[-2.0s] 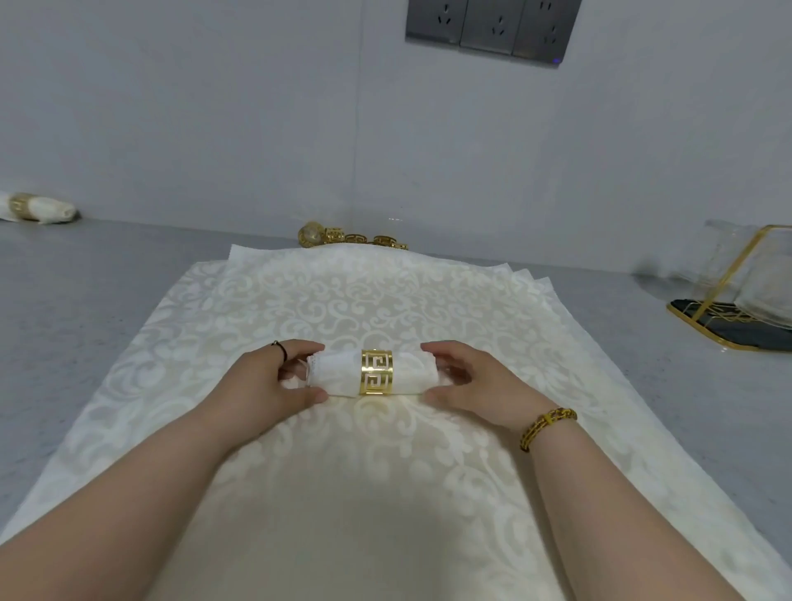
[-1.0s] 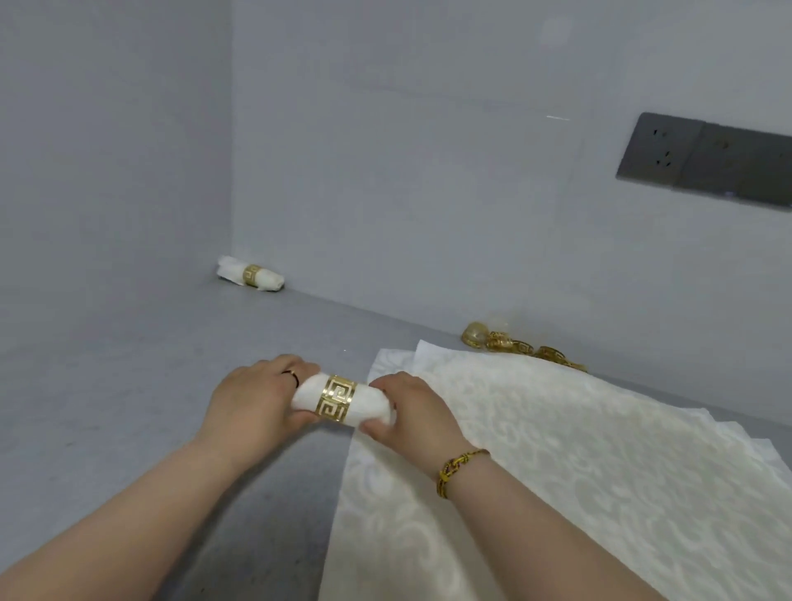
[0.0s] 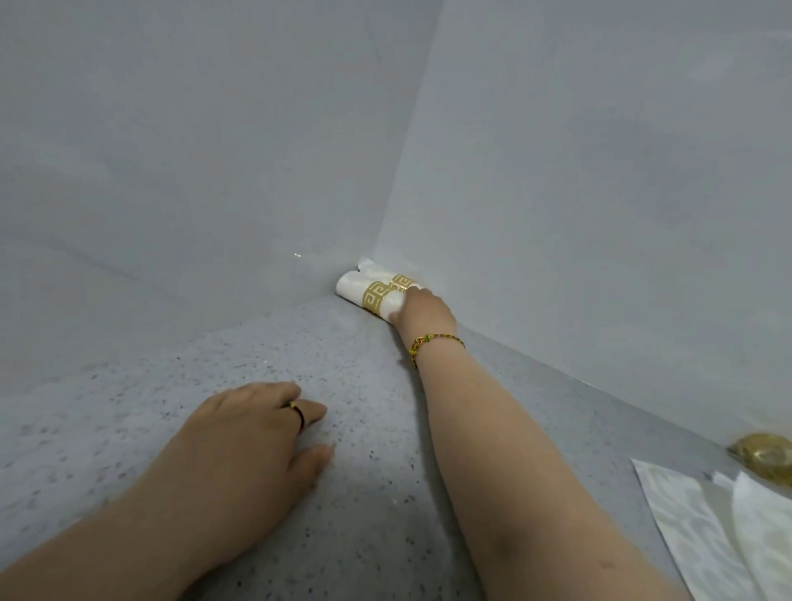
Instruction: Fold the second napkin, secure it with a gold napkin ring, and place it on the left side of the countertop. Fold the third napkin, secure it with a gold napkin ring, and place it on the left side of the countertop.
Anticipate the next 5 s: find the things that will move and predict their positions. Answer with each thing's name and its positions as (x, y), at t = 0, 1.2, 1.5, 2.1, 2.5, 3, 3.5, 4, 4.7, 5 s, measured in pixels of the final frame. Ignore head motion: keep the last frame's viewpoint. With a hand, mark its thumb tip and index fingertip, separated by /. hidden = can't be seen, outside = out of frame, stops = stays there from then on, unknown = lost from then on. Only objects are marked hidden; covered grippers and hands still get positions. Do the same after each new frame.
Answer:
white patterned napkin: (767, 539) (767, 539) (767, 539) (767, 539) (767, 539) outside outside hidden outside outside
left hand: (348, 420)/(354, 365) (469, 504)/(500, 499) unknown
right hand: (399, 310)/(407, 298) (663, 534)/(608, 479) unknown

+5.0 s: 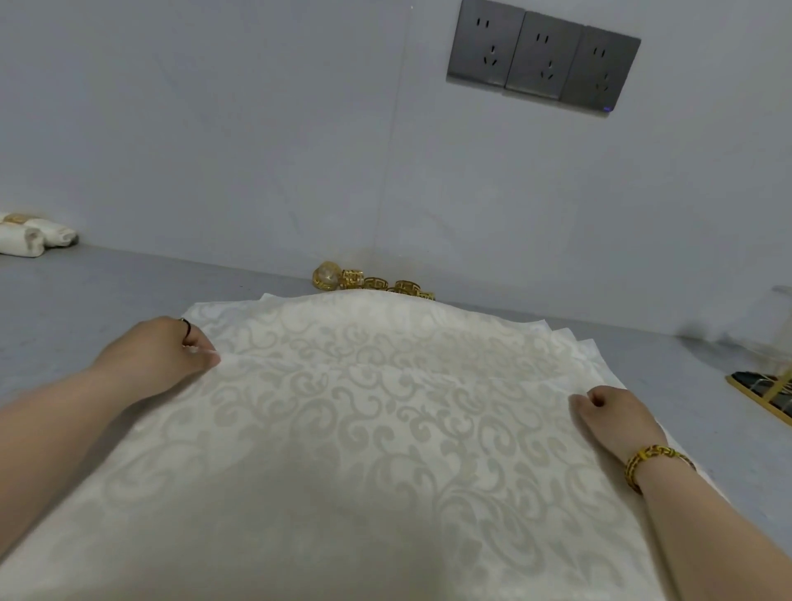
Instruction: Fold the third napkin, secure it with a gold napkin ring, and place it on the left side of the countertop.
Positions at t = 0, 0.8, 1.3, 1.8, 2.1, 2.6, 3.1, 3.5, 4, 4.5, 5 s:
white patterned napkin: (384, 452) (385, 429) (399, 419) (384, 476) (370, 461) (366, 455) (402, 461) (383, 457) (415, 450) (403, 460) (395, 478)
left hand: (216, 352)/(212, 359) (382, 573)/(363, 538) (324, 530)/(381, 452) outside/(226, 592) (146, 479)/(112, 516) (174, 419)/(175, 427) (403, 451)/(412, 396) (427, 517)/(424, 444) (371, 475)/(348, 406) (282, 410)/(263, 429) (272, 431)/(246, 428)
right hand: (581, 397)/(602, 415) (385, 508)/(376, 449) (551, 568)/(505, 486) outside (613, 499)/(606, 526) (539, 435)/(531, 449) (538, 432)/(531, 441) (428, 469)/(421, 423) (562, 483)/(569, 435) (592, 451)/(578, 462) (576, 456)/(565, 451)

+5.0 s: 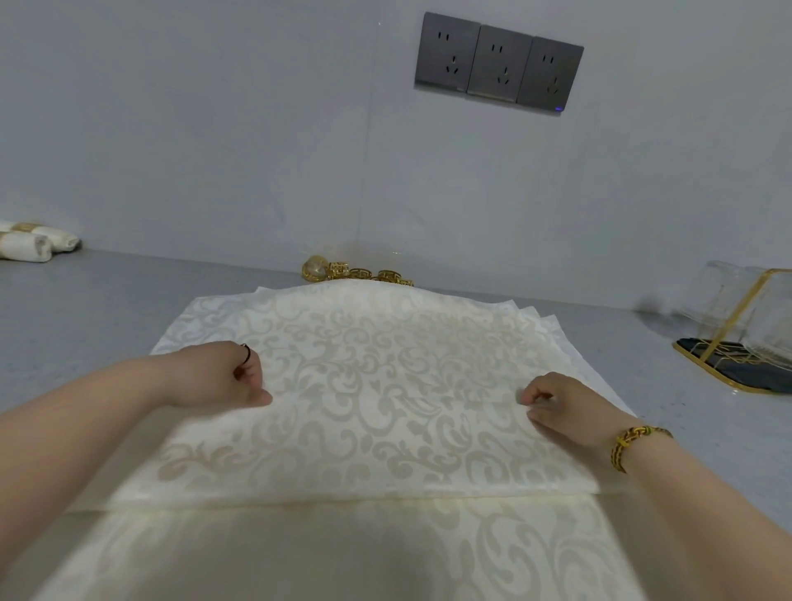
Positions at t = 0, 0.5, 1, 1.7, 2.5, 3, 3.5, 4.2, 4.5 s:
white patterned napkin: (386, 449) (373, 451) (372, 454) (442, 400) (452, 420) (470, 445) (469, 455) (464, 430) (463, 431)
left hand: (274, 395)/(253, 392) (245, 412)/(210, 411) (257, 403)/(233, 404) (442, 449)/(419, 447) (434, 453)/(445, 412) (415, 568)/(439, 538) outside/(468, 549) (450, 503)/(412, 526) (435, 540)/(435, 515)
right hand: (527, 406)/(518, 402) (521, 394)/(513, 397) (523, 416)/(521, 411) (430, 276)/(423, 273) (478, 536)/(462, 476) outside/(510, 585) (536, 583)/(515, 576) (520, 504)/(552, 543) (512, 518)/(530, 491)

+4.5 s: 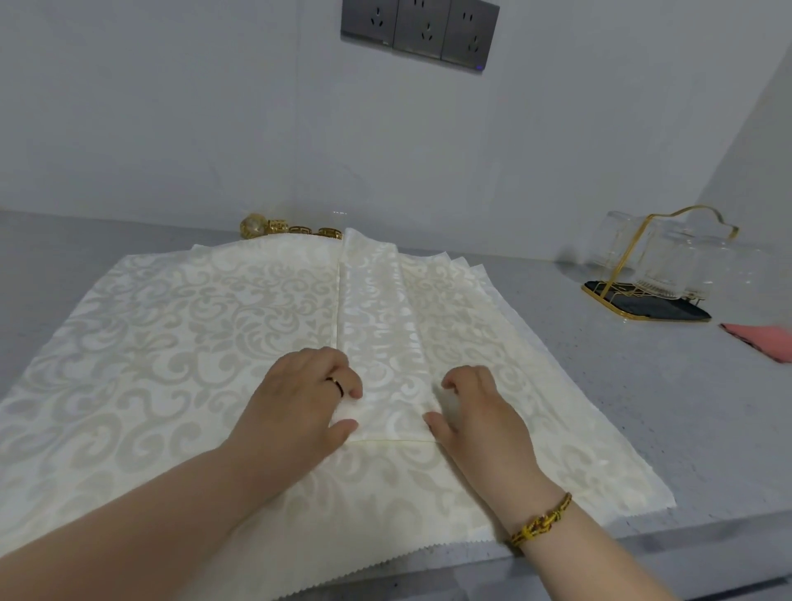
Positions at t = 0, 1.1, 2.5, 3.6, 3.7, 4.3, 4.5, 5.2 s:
white patterned napkin: (381, 344) (378, 329) (377, 334) (379, 362) (379, 360) (378, 359) (378, 360) (374, 344)
left hand: (357, 431)/(356, 410) (356, 364)/(354, 372) (356, 357)/(345, 350) (347, 382)/(356, 384) (345, 381)/(351, 379) (367, 402)/(381, 397) (372, 397)/(392, 352) (351, 356)/(354, 325)
right hand: (423, 412)/(436, 387) (414, 371)/(423, 366) (428, 373)/(436, 369) (434, 395)/(432, 393) (429, 386)/(436, 384) (432, 408)/(425, 380) (425, 415)/(423, 356) (415, 356)/(419, 364)

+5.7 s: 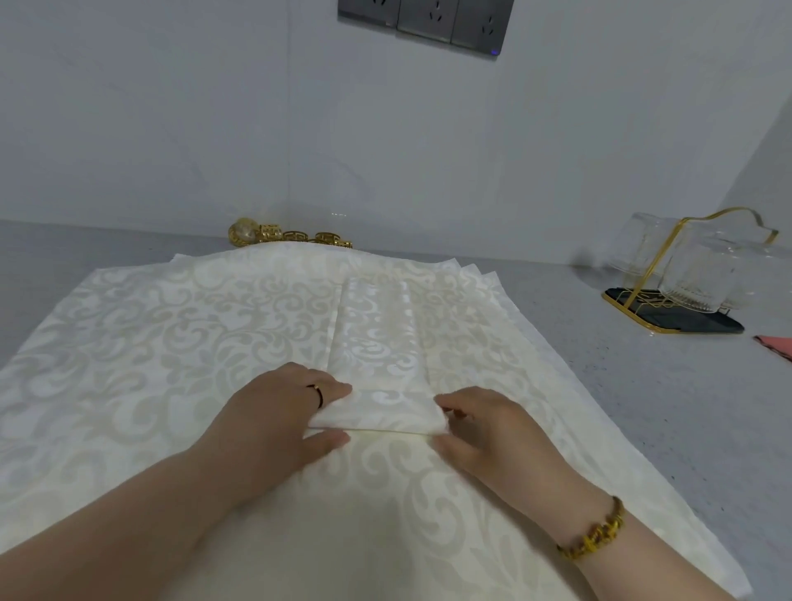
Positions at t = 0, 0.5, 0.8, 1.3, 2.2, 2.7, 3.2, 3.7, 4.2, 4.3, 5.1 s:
white patterned napkin: (377, 378) (364, 401) (359, 394) (358, 405) (352, 423) (356, 416) (348, 405) (351, 449) (347, 427) (344, 427) (373, 429)
left hand: (366, 411)/(376, 354) (350, 404)/(347, 409) (345, 392)/(335, 386) (338, 421)/(353, 395) (352, 484)/(343, 443) (329, 393)/(331, 384) (347, 434)/(347, 369) (325, 417)/(327, 413) (324, 471)/(326, 430) (331, 441)/(341, 400) (379, 432)/(395, 377)
right hand: (428, 416)/(421, 376) (432, 412)/(417, 409) (413, 394)/(420, 400) (407, 435)/(397, 408) (408, 437)/(405, 437) (407, 401)/(419, 407) (388, 365)/(403, 391) (394, 448)/(383, 434) (369, 392)/(380, 381) (372, 390)/(374, 399) (370, 388)/(377, 408)

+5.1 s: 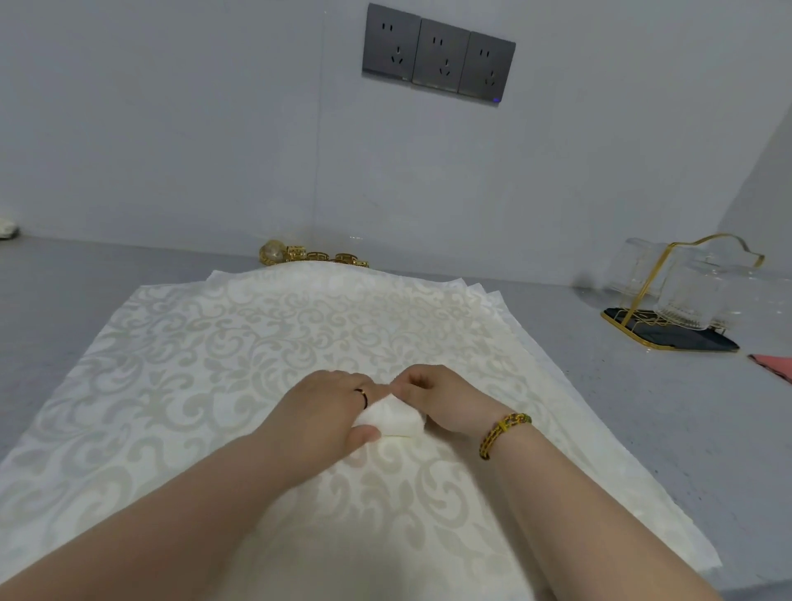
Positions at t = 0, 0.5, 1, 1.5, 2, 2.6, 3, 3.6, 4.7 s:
white patterned napkin: (387, 416) (381, 412) (385, 404) (389, 397) (391, 397) (259, 326) (264, 328) (270, 332) (298, 332)
gold napkin ring: (363, 263) (363, 263) (363, 263) (363, 263) (363, 263) (363, 263) (363, 263) (371, 250) (358, 349)
left hand: (393, 417)/(407, 373) (385, 414)/(403, 363) (398, 400)/(400, 386) (403, 407)/(396, 383) (399, 390)/(391, 370) (268, 325)/(262, 315) unknown
right hand: (385, 382)/(392, 398) (411, 435)/(405, 414) (406, 396)/(399, 397) (402, 402)/(393, 392) (400, 390)/(400, 384) (384, 313)/(380, 320) (357, 256)/(372, 253) (367, 245)/(364, 226) (340, 354)/(360, 321)

